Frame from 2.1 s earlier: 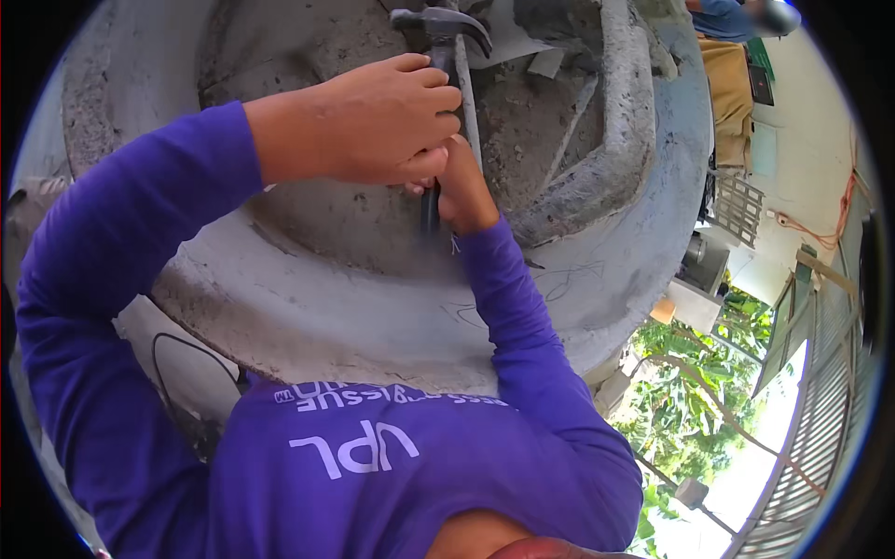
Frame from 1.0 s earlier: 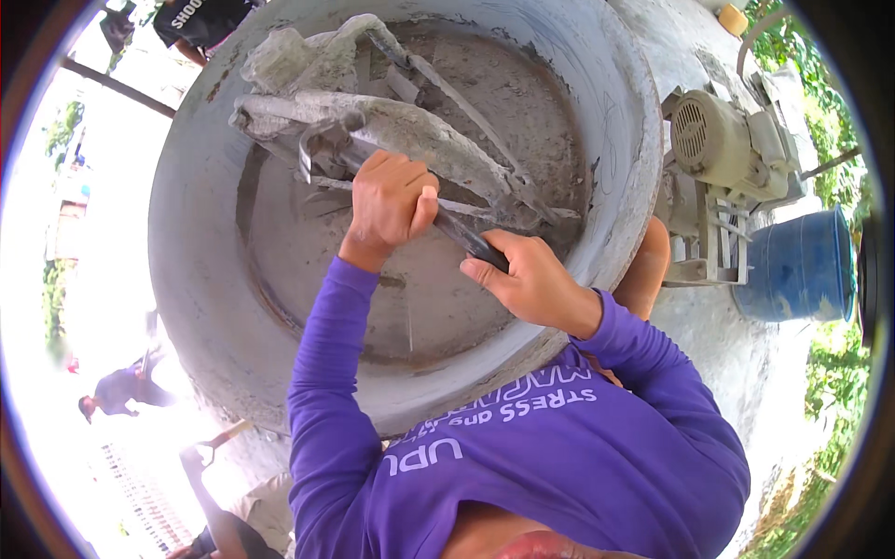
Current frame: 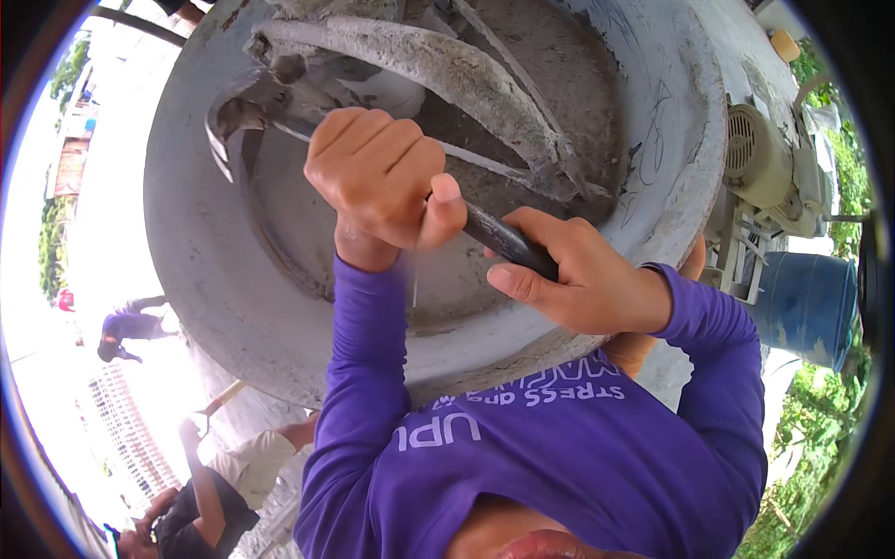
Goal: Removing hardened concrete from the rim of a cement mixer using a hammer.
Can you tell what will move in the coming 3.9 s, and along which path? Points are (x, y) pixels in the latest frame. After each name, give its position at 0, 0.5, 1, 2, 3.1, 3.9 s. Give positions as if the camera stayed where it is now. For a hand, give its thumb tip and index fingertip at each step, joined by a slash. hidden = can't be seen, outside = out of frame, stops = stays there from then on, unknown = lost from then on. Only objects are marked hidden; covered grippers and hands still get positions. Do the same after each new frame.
claw hammer with dark handle: (378, 168) (287, 145) (334, 148) (363, 109) (520, 210) (430, 266)
left hand: (449, 158)/(417, 176) (264, 165)/(268, 134) (367, 109)/(376, 128) (388, 97)/(397, 118) (584, 209)/(600, 246) (490, 258)/(454, 257)
right hand: (499, 276)/(506, 247) (362, 168)/(375, 150) (394, 140)/(399, 126) (400, 143)/(407, 131) (585, 294)/(595, 256) (524, 300)/(522, 266)

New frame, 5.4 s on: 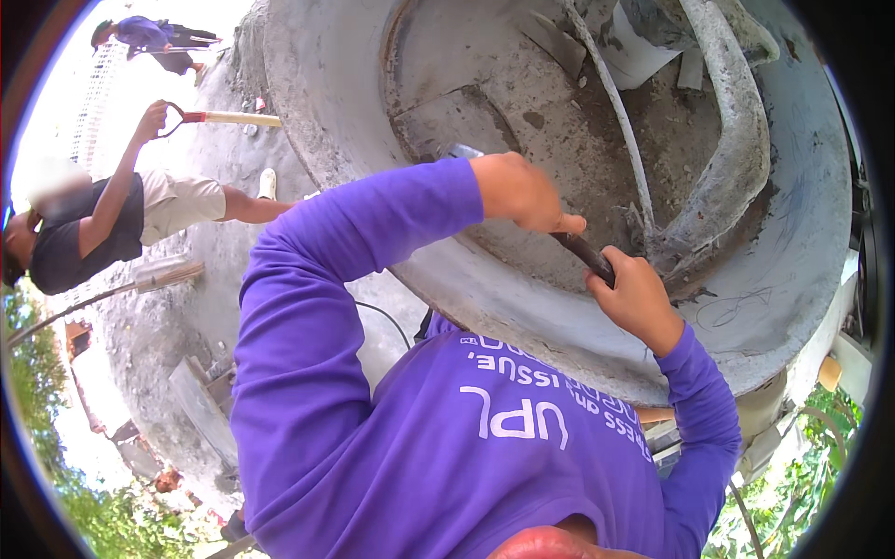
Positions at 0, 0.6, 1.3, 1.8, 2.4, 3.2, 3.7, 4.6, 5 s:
claw hammer with dark handle: (538, 217) (527, 217) (530, 206) (532, 213) (527, 212) (527, 210) (532, 219) (563, 228) (531, 274)
left hand: (580, 229)/(524, 213) (575, 244)/(508, 229) (577, 240)/(509, 220) (576, 244)/(512, 223) (574, 245)/(510, 227) (575, 247)/(510, 227) (576, 247)/(514, 230) (595, 224)/(519, 207) (573, 262)/(505, 273)
right hand: (593, 271)/(605, 266) (588, 279)/(606, 280) (588, 276)/(609, 277) (584, 285)/(605, 286) (587, 284)/(609, 285) (586, 284)/(610, 285) (587, 285)/(610, 286) (601, 271)/(615, 316) (593, 304)/(614, 337)

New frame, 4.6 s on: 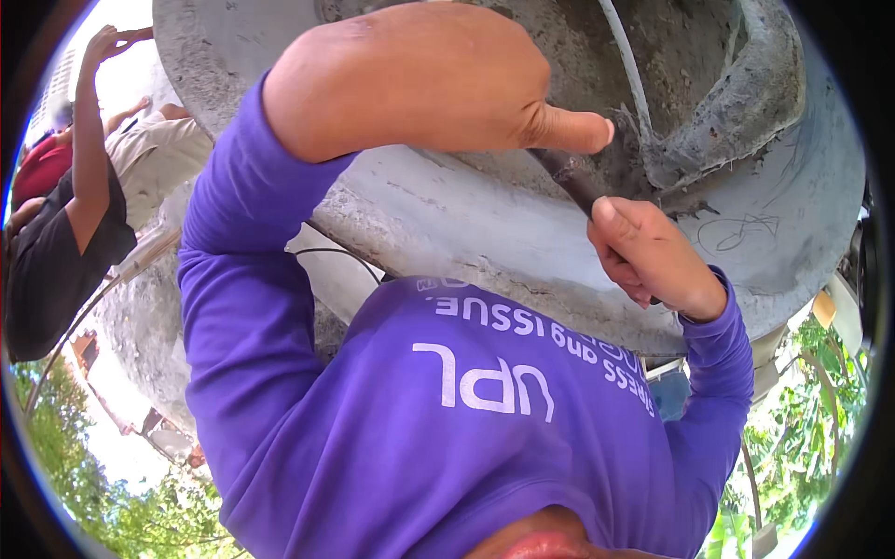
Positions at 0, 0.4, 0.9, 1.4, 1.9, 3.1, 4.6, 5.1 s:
claw hammer with dark handle: (538, 147) (501, 205) (508, 176) (522, 164) (534, 143) (516, 199) (522, 189) (528, 197)
left hand: (583, 145)/(477, 122) (555, 193)/(469, 204) (549, 135)/(491, 163) (561, 95)/(495, 119) (541, 78)/(475, 59) (535, 169)/(485, 170) (494, 114)/(514, 127) (478, 165)/(513, 163)
right hand: (592, 203)/(610, 258) (582, 244)/(609, 278) (583, 219)/(609, 277) (591, 212)/(621, 270) (593, 203)/(623, 249) (553, 231)/(526, 205) (579, 239)/(547, 204) (579, 236)/(546, 203)

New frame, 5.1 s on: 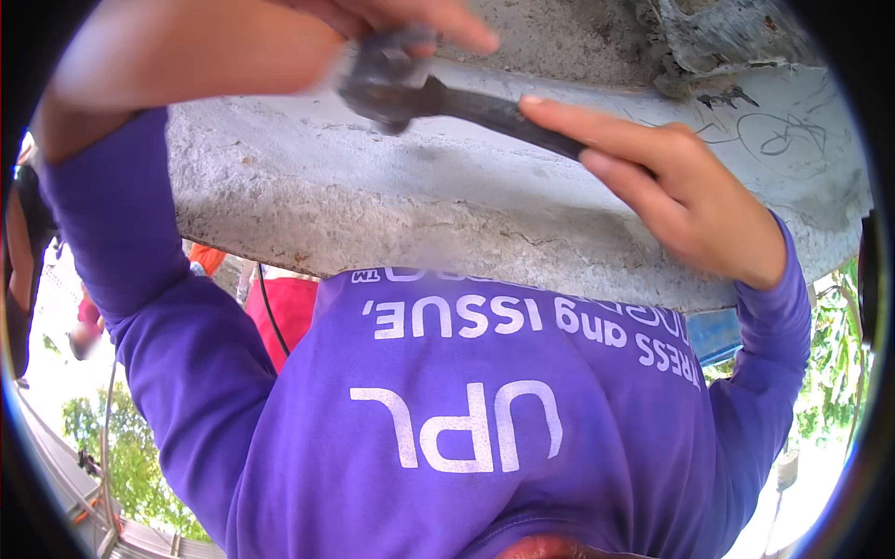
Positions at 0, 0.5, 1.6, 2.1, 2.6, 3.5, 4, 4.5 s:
claw hammer with dark handle: (496, 115) (523, 131) (666, 149) (687, 235) (666, 233) (666, 231) (686, 231) (694, 272)
left hand: (371, 108)/(464, 64) (415, 68)/(486, 87) outside/(645, 103) outside/(640, 91) outside/(654, 57) (813, 156)/(736, 163) (814, 157)/(741, 152) outside/(572, 32)
right hand: (592, 159)/(532, 113) (595, 158)/(546, 119) (642, 157)/(639, 125) (685, 189)/(706, 196) (665, 207)/(675, 201) (678, 212)/(694, 207) (684, 185)/(716, 211) (719, 227)/(732, 242)

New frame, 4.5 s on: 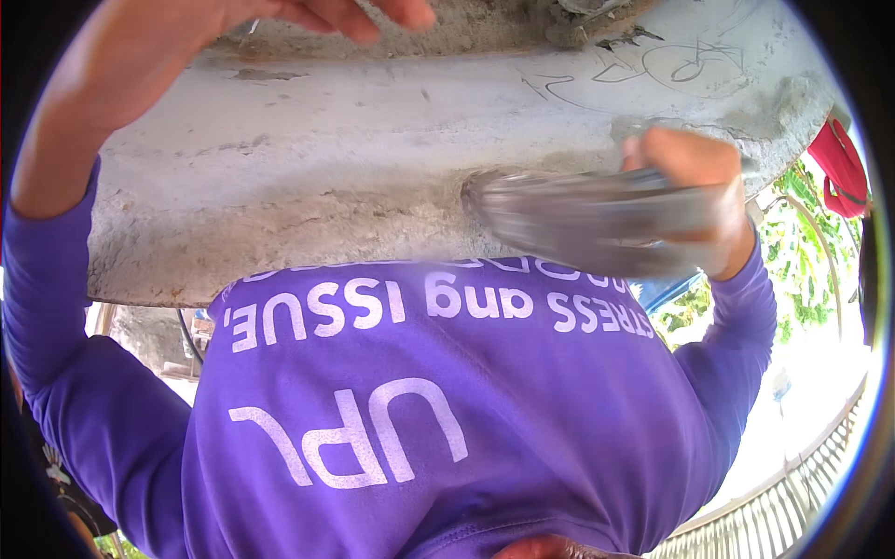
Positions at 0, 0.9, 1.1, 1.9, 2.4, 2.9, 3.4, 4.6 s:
claw hammer with dark handle: (615, 210) (709, 245) (630, 196) (678, 195) (600, 169) (626, 144) (669, 139) (606, 155)
left hand: outside (347, 70)/(375, 108) (362, 56)/(385, 95) (386, 39)/(393, 87) (350, 49)/(377, 78) (340, 57)/(372, 88) (332, 52)/(359, 74) (303, 51)/(320, 49)
right hand: (633, 155)/(653, 167) (678, 156)/(706, 186) (663, 161)/(685, 180) (663, 135)/(696, 170) (614, 140)/(637, 151) (655, 135)/(658, 118) (676, 104)/(666, 86) (601, 139)/(610, 108)

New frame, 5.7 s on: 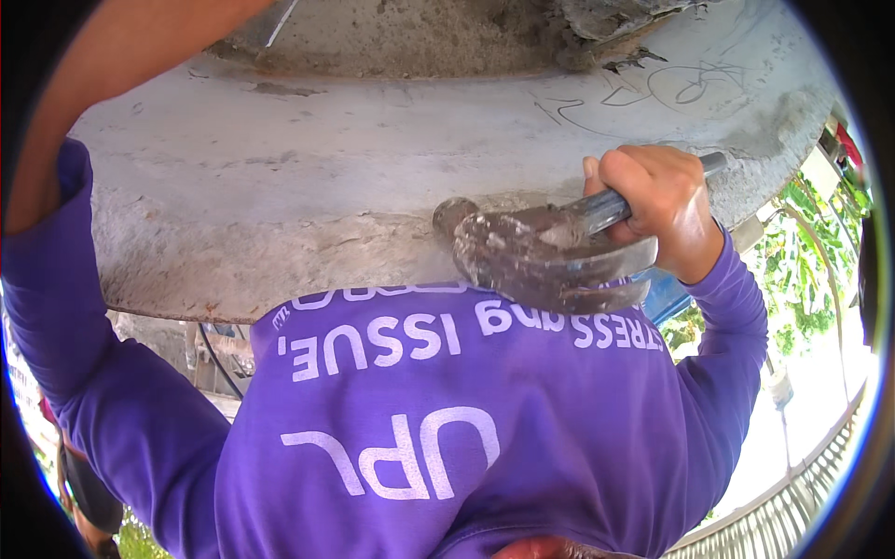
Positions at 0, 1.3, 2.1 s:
claw hammer with dark handle: (587, 221) (599, 192) (601, 150)
left hand: (537, 18)/outside (211, 3)/outside (207, 5)/outside
right hand: (598, 175)/(630, 189) (627, 185)/(641, 175) (627, 158)/(631, 142)

